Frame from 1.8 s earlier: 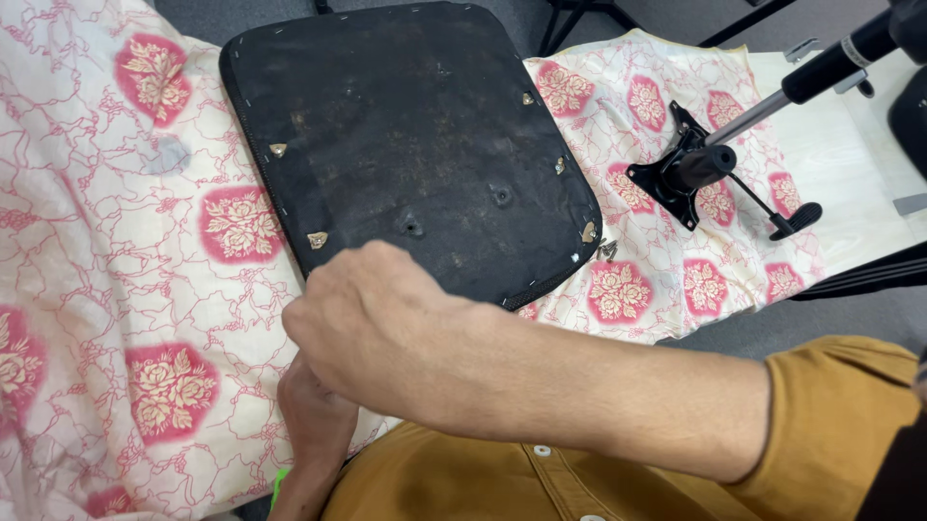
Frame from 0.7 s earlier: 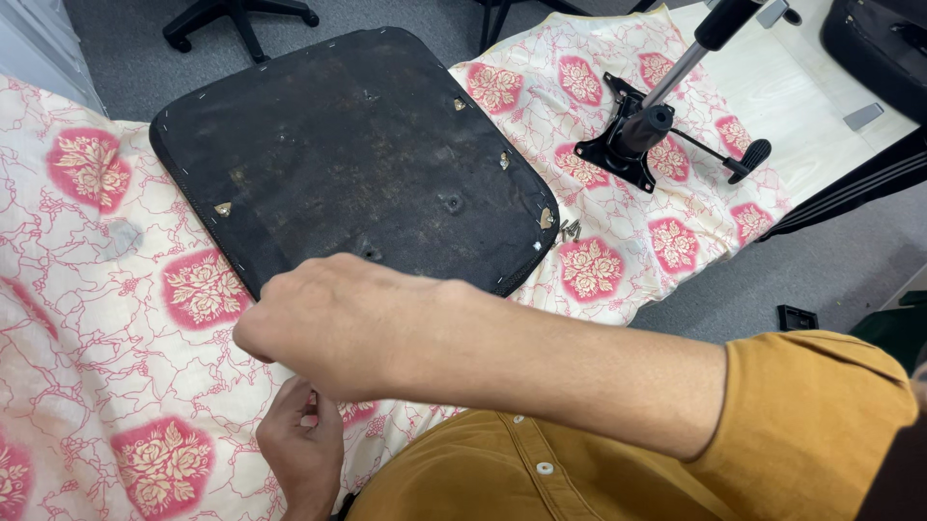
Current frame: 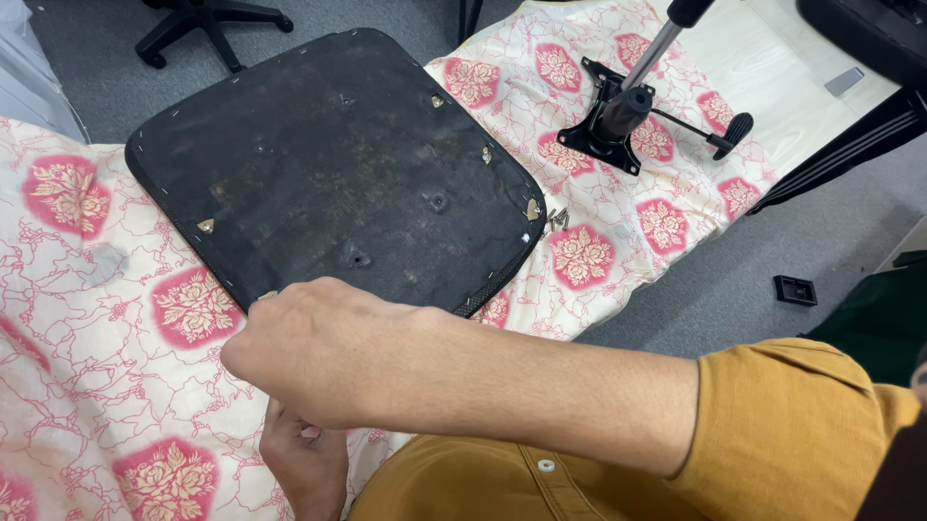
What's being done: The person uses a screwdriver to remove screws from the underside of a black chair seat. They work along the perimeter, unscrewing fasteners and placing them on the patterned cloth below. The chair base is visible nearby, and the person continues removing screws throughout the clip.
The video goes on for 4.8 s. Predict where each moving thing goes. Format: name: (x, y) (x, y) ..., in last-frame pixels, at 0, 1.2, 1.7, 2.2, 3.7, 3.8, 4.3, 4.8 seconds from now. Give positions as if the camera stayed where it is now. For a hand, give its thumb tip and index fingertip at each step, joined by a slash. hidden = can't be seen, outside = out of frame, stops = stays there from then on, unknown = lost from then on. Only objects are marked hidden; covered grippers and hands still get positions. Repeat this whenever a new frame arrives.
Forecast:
left hand: (338, 400)/(327, 394) (335, 399)/(327, 400) (334, 392)/(319, 398) (336, 390)/(323, 388) (326, 394)/(320, 382) (331, 401)/(323, 387) (316, 380)/(317, 382) (324, 383)/(320, 377)
right hand: (300, 393)/(284, 367) (301, 392)/(286, 374) (278, 390)/(295, 370) (293, 384)/(276, 350) (286, 375)/(272, 363) (289, 369)/(274, 356) (283, 352)/(260, 336) (227, 386)/(299, 349)

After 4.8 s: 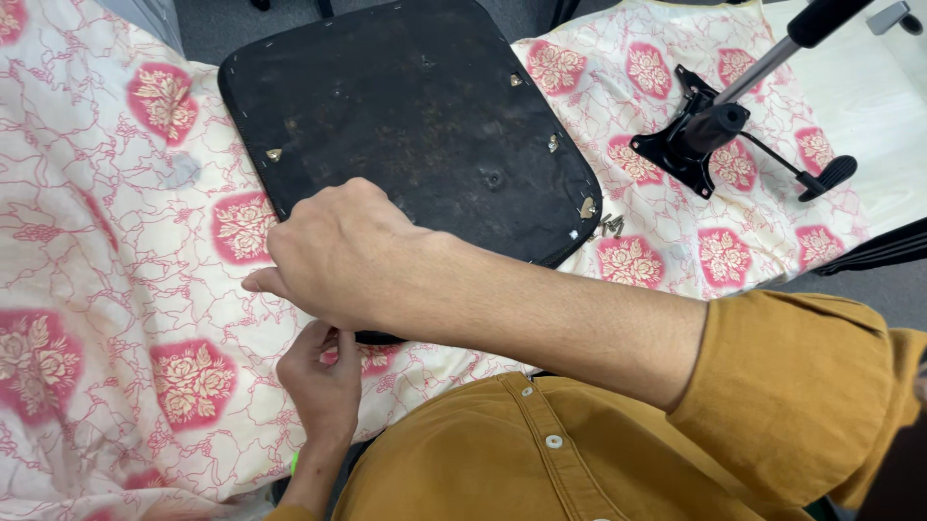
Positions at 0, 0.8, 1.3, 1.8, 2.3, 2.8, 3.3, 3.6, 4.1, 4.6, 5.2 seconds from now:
left hand: (346, 323)/(343, 316) (356, 341)/(349, 339) (354, 330)/(347, 321) (353, 320)/(344, 308) (356, 326)/(350, 311) (357, 331)/(355, 322) (357, 331)/(350, 323) (359, 328)/(349, 322) (356, 325)/(348, 325) (356, 320)/(346, 309) (361, 328)/(352, 319)
right hand: (262, 296)/(332, 278) (314, 338)/(312, 307) (305, 319)/(324, 289) (311, 302)/(308, 301) (332, 310)/(317, 301) (331, 322)/(347, 294) (295, 316)/(336, 300) (301, 319)/(320, 295) (308, 307)/(336, 290) (334, 289)/(340, 274) (336, 308)/(327, 290)

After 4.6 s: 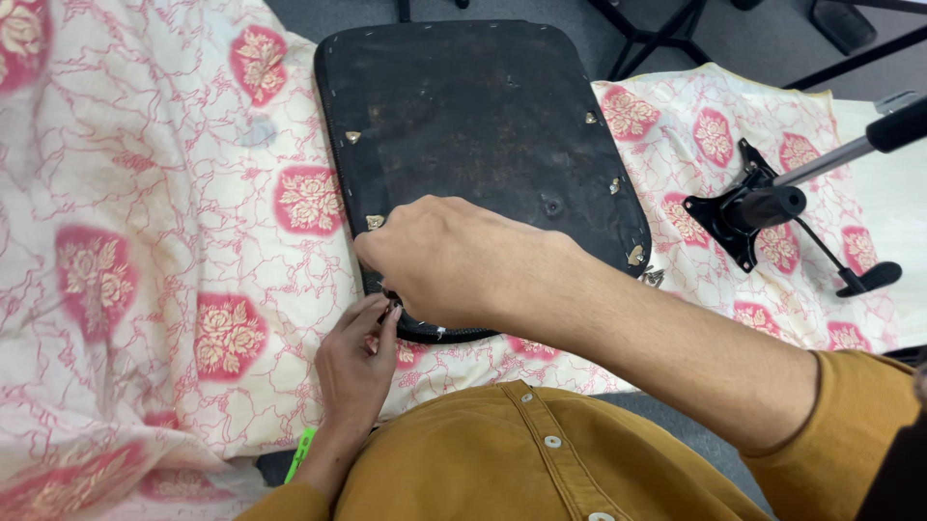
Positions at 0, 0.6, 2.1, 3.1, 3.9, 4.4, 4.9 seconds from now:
left hand: (394, 313)/(386, 300) (396, 322)/(389, 311) (387, 320)/(386, 311) (386, 331)/(380, 333) (383, 323)/(374, 335) (387, 323)/(380, 312) (386, 320)/(381, 312)
right hand: (400, 280)/(406, 267) (399, 299)/(393, 279) (409, 319)/(381, 297) (395, 322)/(370, 278) (381, 292)/(375, 268) (399, 293)/(395, 278) (378, 311)/(371, 283)

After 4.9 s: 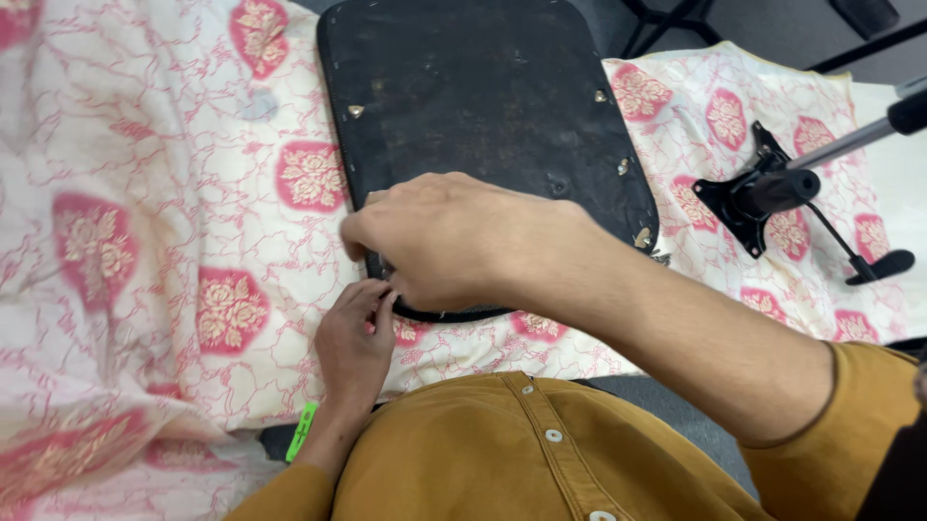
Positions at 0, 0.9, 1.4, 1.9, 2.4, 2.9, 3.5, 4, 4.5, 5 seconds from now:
small black-handled screwdriver: hidden (388, 267) hidden hidden hidden (376, 275) hidden hidden (373, 280) (379, 257)
left hand: (390, 296)/(385, 288) (393, 292)/(378, 282) (384, 294)/(376, 287) (388, 294)/(379, 294) (392, 306)/(380, 310) (390, 313)/(384, 306) (389, 308)/(390, 290) (393, 300)/(387, 288) stops
right hand: (384, 283)/(378, 255) (412, 250)/(399, 255) (340, 281)/(390, 261) (374, 290)/(374, 269) (372, 303)/(387, 274) (395, 285)/(363, 275) (396, 312)/(387, 285) (399, 294)/(389, 283) (398, 282)/(363, 273) (356, 285)/(391, 259)

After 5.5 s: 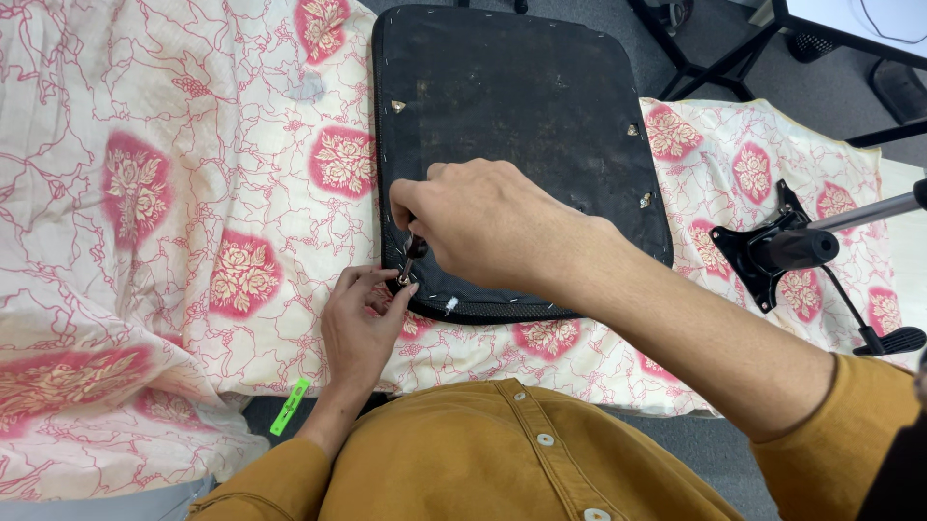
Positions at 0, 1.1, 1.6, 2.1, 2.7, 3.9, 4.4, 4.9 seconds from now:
small black-handled screwdriver: (414, 249) (412, 267) (408, 250) (401, 253) (392, 257) hidden hidden hidden
left hand: (411, 289)/(393, 275) (412, 292)/(403, 288) (406, 294)/(399, 291) (404, 300)/(396, 294) (398, 294)/(395, 296) (397, 297)/(383, 295) (400, 296)/(396, 284) (396, 300)/(376, 305)
right hand: (416, 224)/(412, 216) (423, 264)/(407, 255) (396, 265)/(415, 243) (403, 282)/(394, 253) (405, 270)/(385, 247) (397, 267)/(425, 260) (415, 270)/(405, 241) (394, 269)/(375, 231)

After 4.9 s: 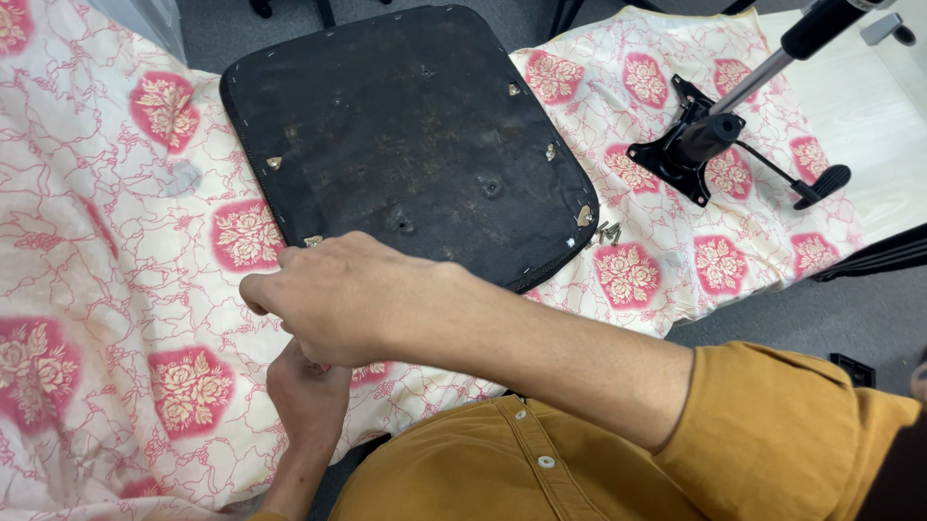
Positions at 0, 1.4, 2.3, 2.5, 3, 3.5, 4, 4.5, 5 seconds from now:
left hand: (345, 344)/(328, 356) (353, 343)/(338, 343) (345, 335)/(336, 333) (350, 337)/(336, 334) (354, 332)/(342, 326) (359, 332)/(343, 328) (352, 335)/(334, 325) (349, 345)/(340, 337) (353, 340)/(338, 329)
right hand: (303, 331)/(271, 302) (279, 322)/(304, 295) (316, 300)/(303, 284) (293, 299)/(314, 283) (331, 317)/(309, 292) (320, 311)/(326, 263) (328, 315)/(297, 297) (291, 327)/(328, 301) (333, 327)/(320, 317)

